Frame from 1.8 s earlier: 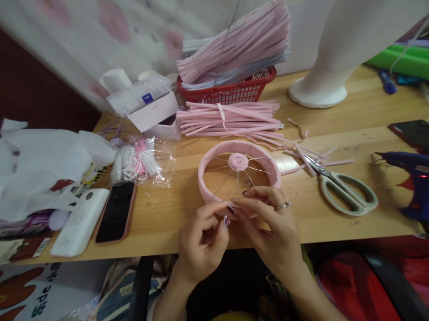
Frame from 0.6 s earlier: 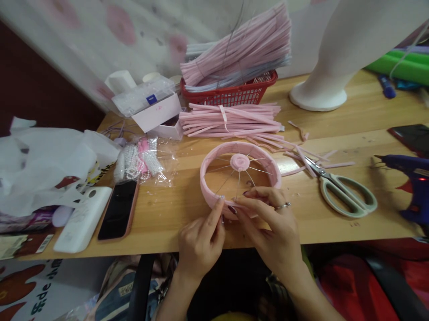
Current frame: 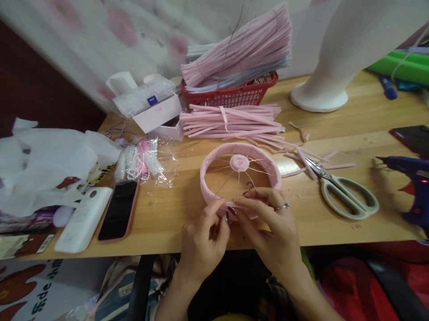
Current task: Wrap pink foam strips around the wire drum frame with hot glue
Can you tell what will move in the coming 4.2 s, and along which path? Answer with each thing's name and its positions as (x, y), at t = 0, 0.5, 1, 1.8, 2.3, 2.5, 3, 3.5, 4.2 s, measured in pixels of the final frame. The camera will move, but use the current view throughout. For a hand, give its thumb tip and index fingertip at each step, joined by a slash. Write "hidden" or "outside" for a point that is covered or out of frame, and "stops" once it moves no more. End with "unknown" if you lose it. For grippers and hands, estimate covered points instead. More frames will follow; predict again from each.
pink-wrapped wire drum frame: (241, 183) (241, 182) (239, 185) (242, 186) (245, 200) (249, 203) (248, 209) (243, 208) (232, 206)
left hand: (221, 217)/(224, 200) (215, 208)/(221, 198) (229, 206)/(224, 201) (174, 180)/(171, 201) (216, 182)/(227, 179) (220, 188)/(227, 192) (228, 200)/(228, 214) (223, 202)/(223, 216) (220, 201)/(221, 215)
right hand: (242, 206)/(236, 204) (242, 206)/(236, 203) (244, 208)/(234, 208) (268, 185)/(268, 187) (264, 190)/(271, 197) (265, 190)/(277, 201) (262, 200)/(272, 214) (257, 203)/(268, 215) (245, 215)/(248, 217)

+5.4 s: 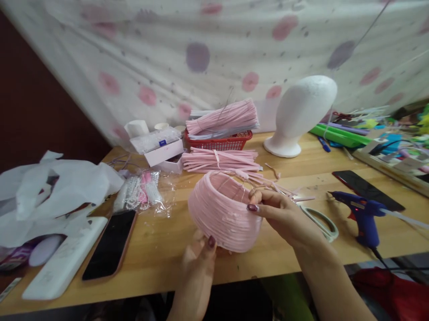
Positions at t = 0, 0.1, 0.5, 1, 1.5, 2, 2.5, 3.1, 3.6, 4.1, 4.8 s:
pink-wrapped wire drum frame: (225, 211) (224, 213) (220, 213) (218, 214) (216, 216) (216, 218) (213, 217) (214, 227) (211, 219) (215, 219) (213, 222)
left hand: (211, 232)/(211, 227) (220, 232)/(220, 224) (214, 227)/(210, 224) (212, 234)/(210, 227) (212, 241)/(206, 238) (208, 241)/(209, 242) (211, 256)/(206, 257) (207, 256)/(206, 256) (195, 234)/(196, 231) (207, 236)/(207, 237) (234, 231)/(217, 210)
right hand: (248, 206)/(253, 210) (246, 208)/(250, 210) (239, 211)/(241, 207) (242, 213)/(239, 212) (242, 217)/(236, 221) (245, 223)/(240, 223) (243, 233)/(239, 243) (246, 237)/(241, 243) (264, 203)/(265, 204) (254, 214)/(255, 227) (243, 228)/(236, 232)

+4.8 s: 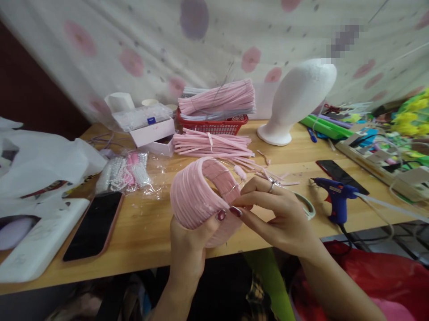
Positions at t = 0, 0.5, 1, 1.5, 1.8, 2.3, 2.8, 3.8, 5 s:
pink-wrapped wire drum frame: (207, 201) (207, 204) (207, 205) (206, 203) (207, 204) (210, 205) (213, 205) (227, 195) (227, 195)
left hand: (228, 210)/(210, 191) (226, 207)/(216, 188) (226, 205)/(212, 187) (224, 208)/(206, 189) (226, 209)/(209, 190) (219, 210)/(211, 199) (222, 221)/(208, 205) (203, 221)/(191, 203) outside/(243, 239)
right hand: (236, 206)/(230, 210) (238, 208)/(229, 210) (238, 210)/(225, 210) (236, 216)/(225, 214) (240, 213)/(229, 213) (242, 211)/(247, 203) (230, 217)/(231, 206) (256, 219)/(265, 214) (261, 220)/(255, 231)

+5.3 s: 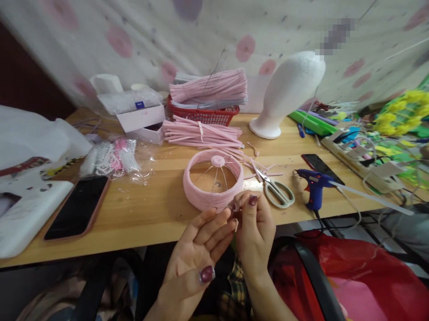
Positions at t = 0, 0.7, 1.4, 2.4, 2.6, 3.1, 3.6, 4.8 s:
left hand: (213, 268)/(213, 212) (205, 255)/(211, 212) (212, 215)/(214, 200) (179, 207)/(185, 207) (166, 206)/(170, 208) (177, 211)/(180, 209) (177, 209)/(182, 211) (132, 211)/(130, 237)
right hand: (251, 196)/(239, 212) (235, 202)/(235, 221) (239, 191)/(213, 208) (222, 200)/(187, 210) (224, 199)/(188, 208) (229, 199)/(193, 202) (229, 201)/(189, 213) (230, 195)/(188, 211)

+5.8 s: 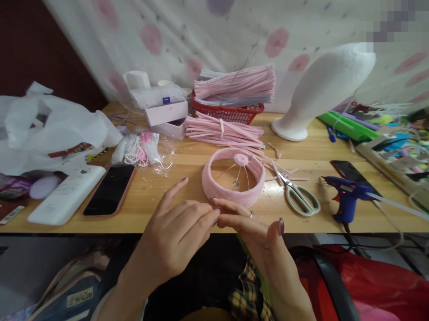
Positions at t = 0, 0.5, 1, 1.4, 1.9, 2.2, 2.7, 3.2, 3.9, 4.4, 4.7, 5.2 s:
left hand: (206, 219)/(220, 215) (207, 213)/(214, 211) (157, 206)/(168, 222) (203, 219)/(213, 221) (204, 219)/(212, 218) (207, 220)/(212, 228) (160, 206)/(163, 220) (199, 218)/(209, 210) (214, 223)/(221, 223) unknown
right hand: (278, 216)/(215, 221) (277, 215)/(215, 218) (284, 221)/(217, 217) (273, 232)/(214, 218) (268, 240)/(213, 221) (242, 246)/(209, 221) (285, 224)/(219, 222) (278, 254)/(215, 220) (246, 251)/(211, 222) (272, 220)/(236, 219) (266, 200)/(268, 206) (302, 190)/(290, 208)

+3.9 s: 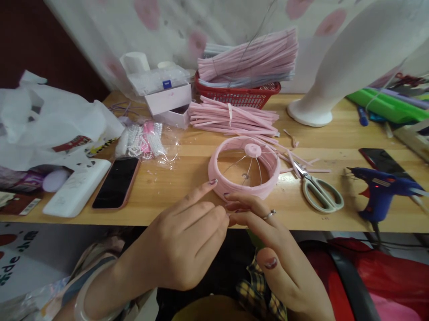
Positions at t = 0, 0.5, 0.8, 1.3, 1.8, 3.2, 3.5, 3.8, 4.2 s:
pink-wrapped wire drum frame: (244, 170) (244, 170) (244, 170) (244, 170) (244, 171) (241, 175) (239, 182) (242, 186) (230, 189)
right hand: (260, 265)/(218, 223) (293, 228)/(247, 222) (284, 199)/(286, 207) (331, 188)/(312, 208) (272, 183)/(268, 175) (273, 163)/(270, 178) (274, 164)/(278, 185) (274, 171)/(275, 190) (260, 181)/(255, 198)

